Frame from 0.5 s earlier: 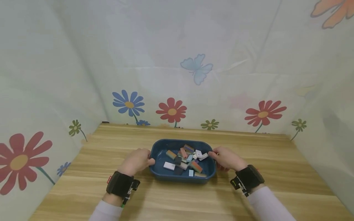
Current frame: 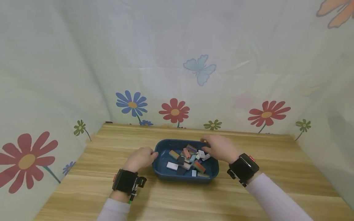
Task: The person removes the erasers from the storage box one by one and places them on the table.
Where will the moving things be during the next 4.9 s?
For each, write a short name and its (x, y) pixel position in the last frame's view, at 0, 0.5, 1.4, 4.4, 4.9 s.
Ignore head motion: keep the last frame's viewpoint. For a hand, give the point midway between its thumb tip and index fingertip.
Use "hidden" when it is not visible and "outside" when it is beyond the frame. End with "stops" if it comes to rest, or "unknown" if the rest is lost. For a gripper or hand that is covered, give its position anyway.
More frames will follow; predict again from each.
right hand: (204, 146) (182, 159) (182, 162) unknown

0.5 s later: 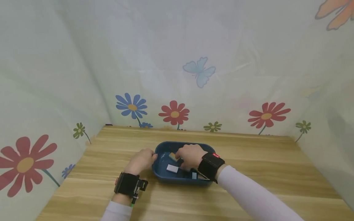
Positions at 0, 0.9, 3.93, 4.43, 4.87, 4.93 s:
black eraser: (180, 163) (179, 162) hidden hidden (262, 156) (264, 158)

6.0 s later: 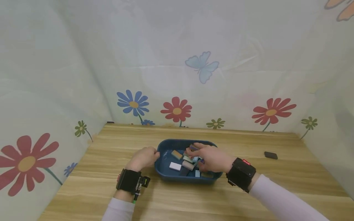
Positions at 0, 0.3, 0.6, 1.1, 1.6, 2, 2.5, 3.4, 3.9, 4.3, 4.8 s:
right hand: (196, 158) (198, 164) (200, 168) (200, 167) (197, 163) (197, 160) (227, 138) (285, 153) (283, 161) (281, 162) (283, 150)

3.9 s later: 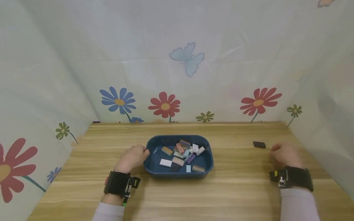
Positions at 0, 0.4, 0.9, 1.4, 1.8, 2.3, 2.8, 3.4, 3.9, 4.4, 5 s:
right hand: (271, 151) (269, 152) (271, 140) (268, 130) (254, 124) (195, 137) (176, 157) (178, 153) (177, 148) (200, 135) (230, 142)

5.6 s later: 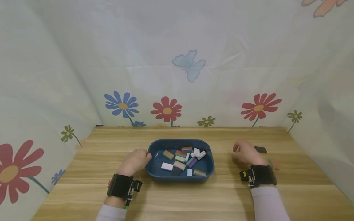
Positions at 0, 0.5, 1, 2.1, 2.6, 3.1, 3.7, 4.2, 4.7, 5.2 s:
right hand: (235, 152) (233, 154) (227, 148) (194, 141) (185, 159) (185, 158) (188, 154) (189, 155) (192, 152) (213, 128)

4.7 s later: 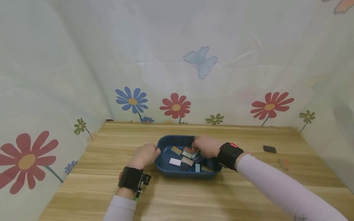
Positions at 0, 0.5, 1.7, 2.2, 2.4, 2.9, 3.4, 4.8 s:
right hand: (200, 149) (222, 125) unknown

